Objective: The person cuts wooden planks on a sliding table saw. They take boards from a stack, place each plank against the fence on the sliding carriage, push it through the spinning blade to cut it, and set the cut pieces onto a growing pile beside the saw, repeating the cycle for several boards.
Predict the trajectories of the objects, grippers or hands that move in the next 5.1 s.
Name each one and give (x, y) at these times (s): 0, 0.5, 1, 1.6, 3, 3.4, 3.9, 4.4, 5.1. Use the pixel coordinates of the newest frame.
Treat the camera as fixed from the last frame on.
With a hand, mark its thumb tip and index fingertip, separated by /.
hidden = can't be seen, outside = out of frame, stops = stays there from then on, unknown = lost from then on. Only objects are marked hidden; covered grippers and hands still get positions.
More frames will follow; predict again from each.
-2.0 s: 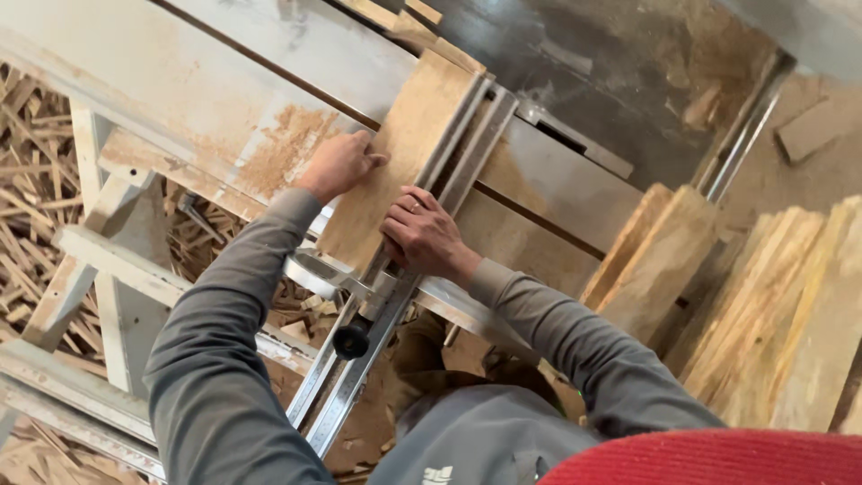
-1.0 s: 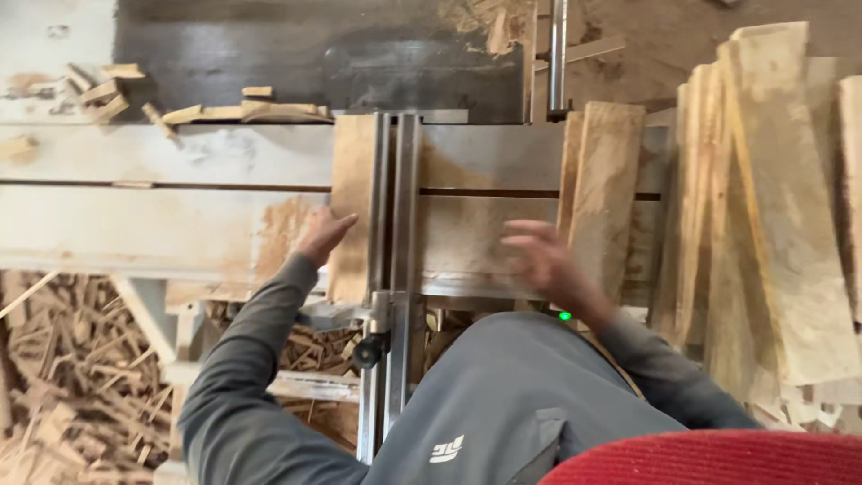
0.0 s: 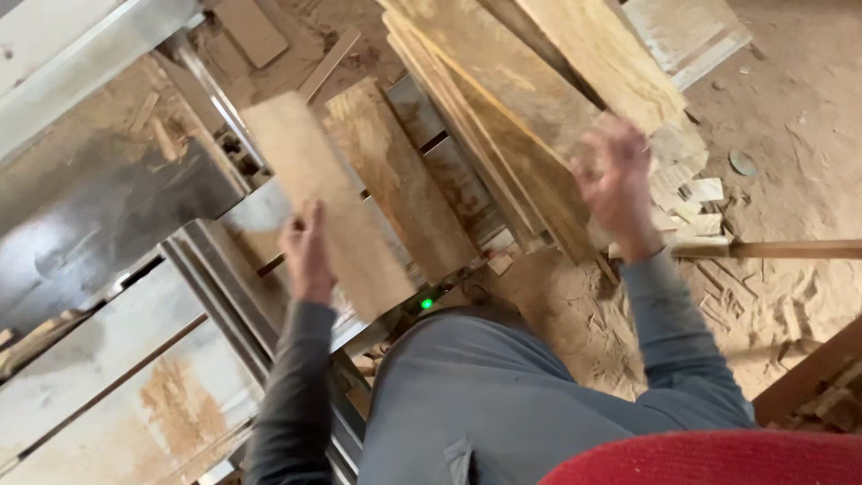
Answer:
short pale wooden plank: (330, 205) (388, 178) (381, 167) stops
yellow-grained wooden planks: (606, 61) (569, 20) (601, 25) outside outside (206, 406) (252, 297) (219, 316) (242, 309)
metal flip stop with black knob: (267, 427) (267, 427) (267, 427) (267, 427) (267, 427) (289, 397) (286, 420) (271, 420) (274, 426)
left hand: (310, 205)/(312, 216) (373, 177)/(374, 184) (365, 201)/(347, 194) (359, 223)/(335, 211) outside (200, 403)/(163, 404) (242, 294)/(214, 289) (263, 359)/(246, 339) (316, 388)/(260, 393)
right hand: (576, 159)/(590, 137) (573, 76)/(611, 2) (586, 68)/outside (606, 21)/outside (204, 466)/(131, 442) (338, 391)/(298, 389) (349, 411)/(305, 419) (273, 384)/(253, 389) (199, 209)/(194, 199)

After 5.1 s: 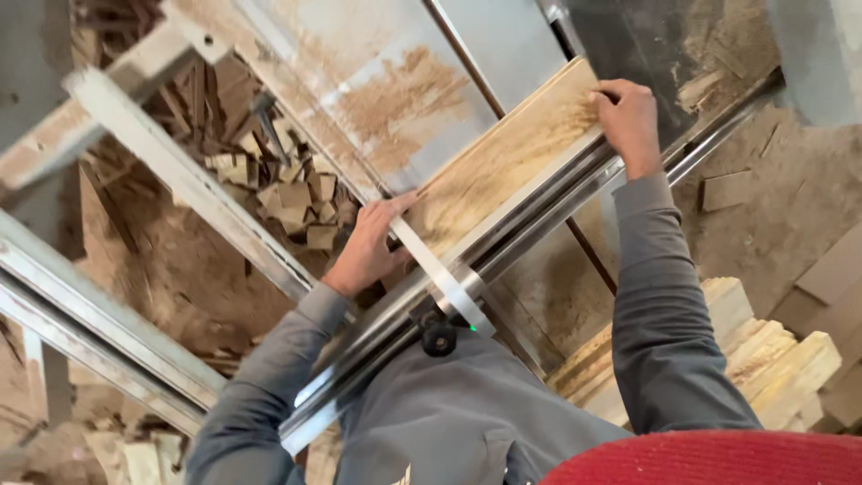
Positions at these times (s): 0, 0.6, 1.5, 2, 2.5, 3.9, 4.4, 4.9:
left hand: (412, 250)/(415, 197) (404, 251)/(414, 199) (401, 245)/(415, 194) (477, 157)/(471, 132) (391, 259)/(401, 201) (470, 158)/(466, 130) (474, 151)/(457, 135) (471, 150)/(457, 136)
right hand: (593, 95)/(600, 86) (587, 99)/(596, 92) (587, 99)/(596, 95) (523, 170)/(541, 148) (581, 101)/(585, 90) (495, 205)/(501, 196) (484, 213)/(489, 214) (484, 212)/(488, 214)

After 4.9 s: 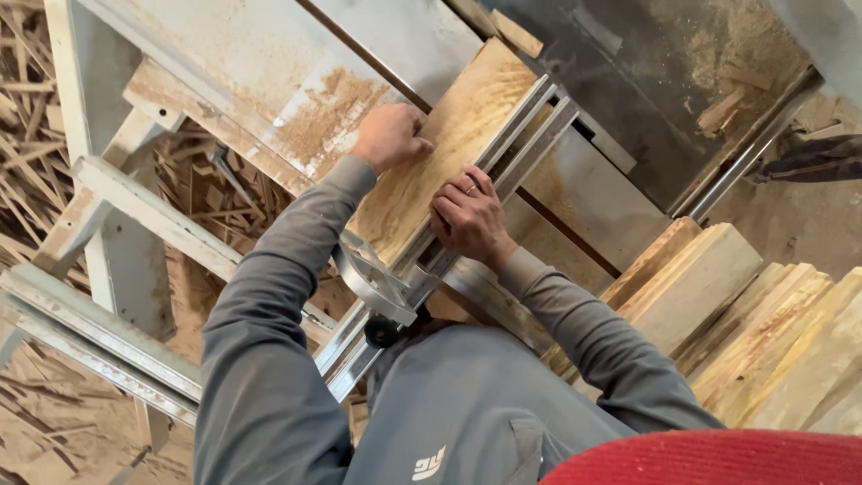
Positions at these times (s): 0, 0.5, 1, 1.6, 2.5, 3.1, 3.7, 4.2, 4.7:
yellow-grained wooden planks: (442, 155) (449, 150) (446, 165) (455, 173) (457, 161) (459, 160) (450, 166) (458, 165) (459, 161)
left hand: (428, 149)/(413, 139) (429, 149)/(414, 138) (387, 163)/(395, 146) (367, 270)/(361, 223) (369, 268)/(365, 221) (375, 267)/(367, 218) (370, 265)/(365, 224) stops
right hand: (432, 206)/(436, 207) (433, 211)/(435, 209) (427, 215)/(427, 205) (410, 205)/(407, 163) stops

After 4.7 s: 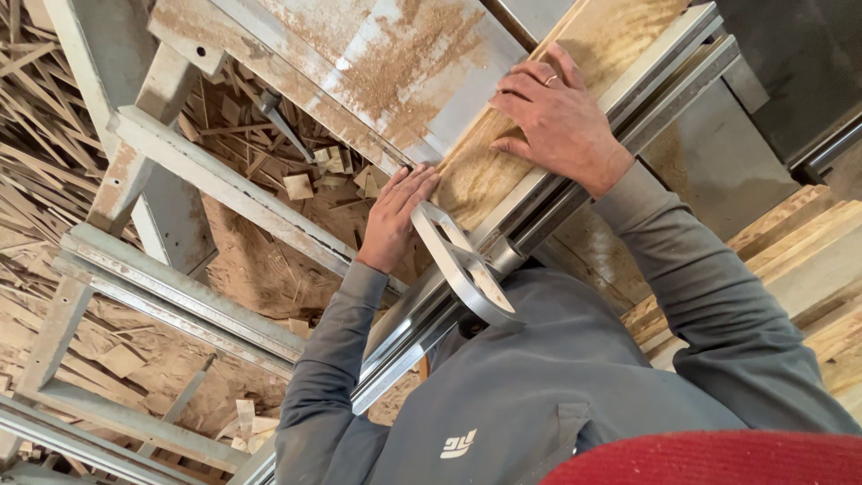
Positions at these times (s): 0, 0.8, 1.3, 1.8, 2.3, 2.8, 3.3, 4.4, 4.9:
yellow-grained wooden planks: (555, 101) (531, 114) (552, 87) (554, 93) (542, 84) (543, 86) (552, 106) (549, 96) (539, 87)
sliding saw carriage with fence: (626, 132) (626, 132) (626, 132) (611, 129) (613, 129) (613, 129) (613, 129) (613, 129) (604, 126)
left hand: (437, 214)/(436, 173) (419, 153)/(434, 122) (524, 102)/(510, 52) (522, 111)/(499, 65) (424, 176)/(435, 136) (449, 202)/(445, 160) (420, 213)/(426, 185) (387, 208)/(403, 176) (517, 81)/(498, 53)
right hand: (496, 152)/(493, 100) (502, 147)/(500, 94) (511, 181)/(521, 176) (514, 177)/(521, 175) (502, 134)/(498, 99) (512, 124)/(494, 93) (488, 155)/(476, 116) (483, 151)/(477, 112) (492, 200)/(501, 196)

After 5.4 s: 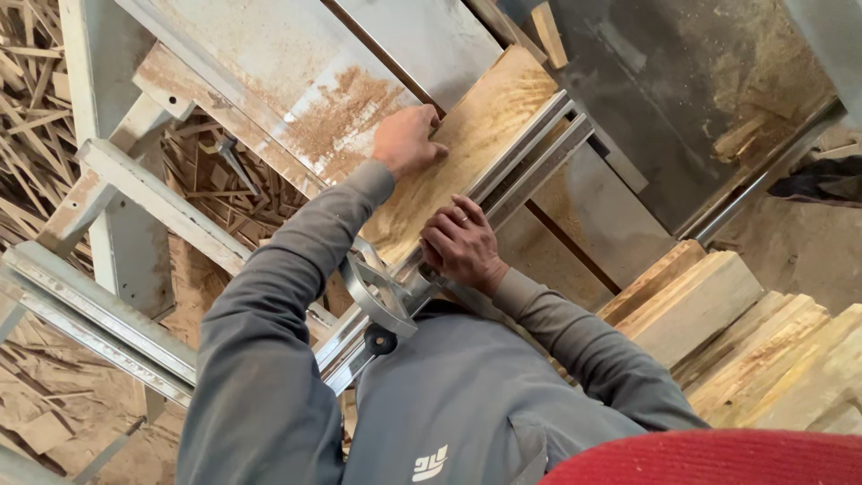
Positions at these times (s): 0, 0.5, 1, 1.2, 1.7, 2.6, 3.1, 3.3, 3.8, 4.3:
yellow-grained wooden planks: (461, 155) (454, 152) (449, 146) (449, 143) (451, 142) (452, 129) (464, 136) (465, 143) (483, 150) (480, 151)
sliding saw carriage with fence: (509, 185) (510, 180) (501, 168) (501, 169) (502, 168) (497, 188) stops
left hand: (445, 152)/(431, 127) (441, 146)/(432, 119) (434, 132)/(431, 110) (438, 130)/(427, 110) (455, 128)/(446, 111) (406, 162)/(422, 118) (418, 177)/(412, 148) (420, 184)/(410, 159) (437, 186)/(416, 160) (444, 190)/(428, 157)
right hand: (423, 237)/(426, 236) (424, 234)/(426, 232) (418, 229)/(423, 223) (421, 228)/(424, 225) (425, 221)/(429, 215) (488, 145)/(495, 98) (538, 65)/(551, 38) (543, 78)/(557, 41) (559, 88)/(568, 80) (557, 85)/(563, 71)

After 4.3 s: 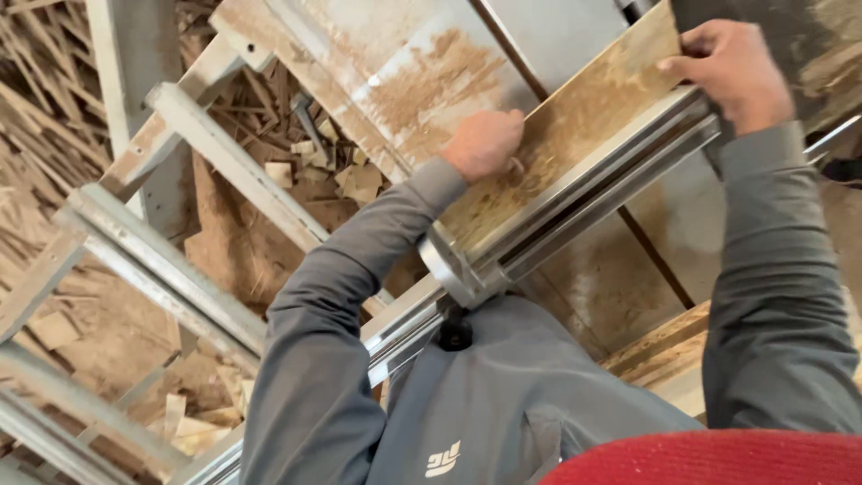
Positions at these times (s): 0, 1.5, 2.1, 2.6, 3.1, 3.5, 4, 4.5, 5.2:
yellow-grained wooden planks: (563, 132) (537, 130) (559, 170) (618, 247) (748, 279) outside (783, 440) outside outside
sliding saw carriage with fence: (606, 182) (597, 165) (616, 200) (662, 260) (722, 328) stops
left hand: (518, 171)/(506, 132) (488, 136)/(473, 92) (523, 168)/(509, 123) (592, 239)/(583, 187) (728, 290)/(722, 267) (791, 441)/(807, 408) (770, 443)/(779, 388) outside outside
right hand: (668, 65)/(678, 49) (504, 208)/(516, 208) (530, 248)/(539, 248) (591, 312)/(600, 309) (722, 393)/(758, 365) outside outside outside outside

